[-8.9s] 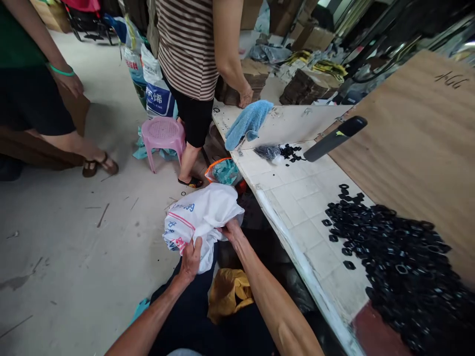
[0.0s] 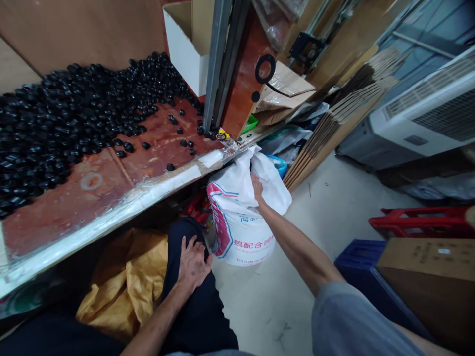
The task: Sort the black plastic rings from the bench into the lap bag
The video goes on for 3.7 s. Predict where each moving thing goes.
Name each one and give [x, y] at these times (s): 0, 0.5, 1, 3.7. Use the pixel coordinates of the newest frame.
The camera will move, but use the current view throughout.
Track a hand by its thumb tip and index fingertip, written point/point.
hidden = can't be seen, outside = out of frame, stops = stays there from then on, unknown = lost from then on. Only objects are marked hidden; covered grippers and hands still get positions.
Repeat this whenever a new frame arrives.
stainless steel bowl: hidden hidden [254, 193] [143, 77]
left hand: [212, 254]/[208, 251] [211, 252]/[207, 250] [206, 252]/[202, 250] [201, 252]/[196, 247]

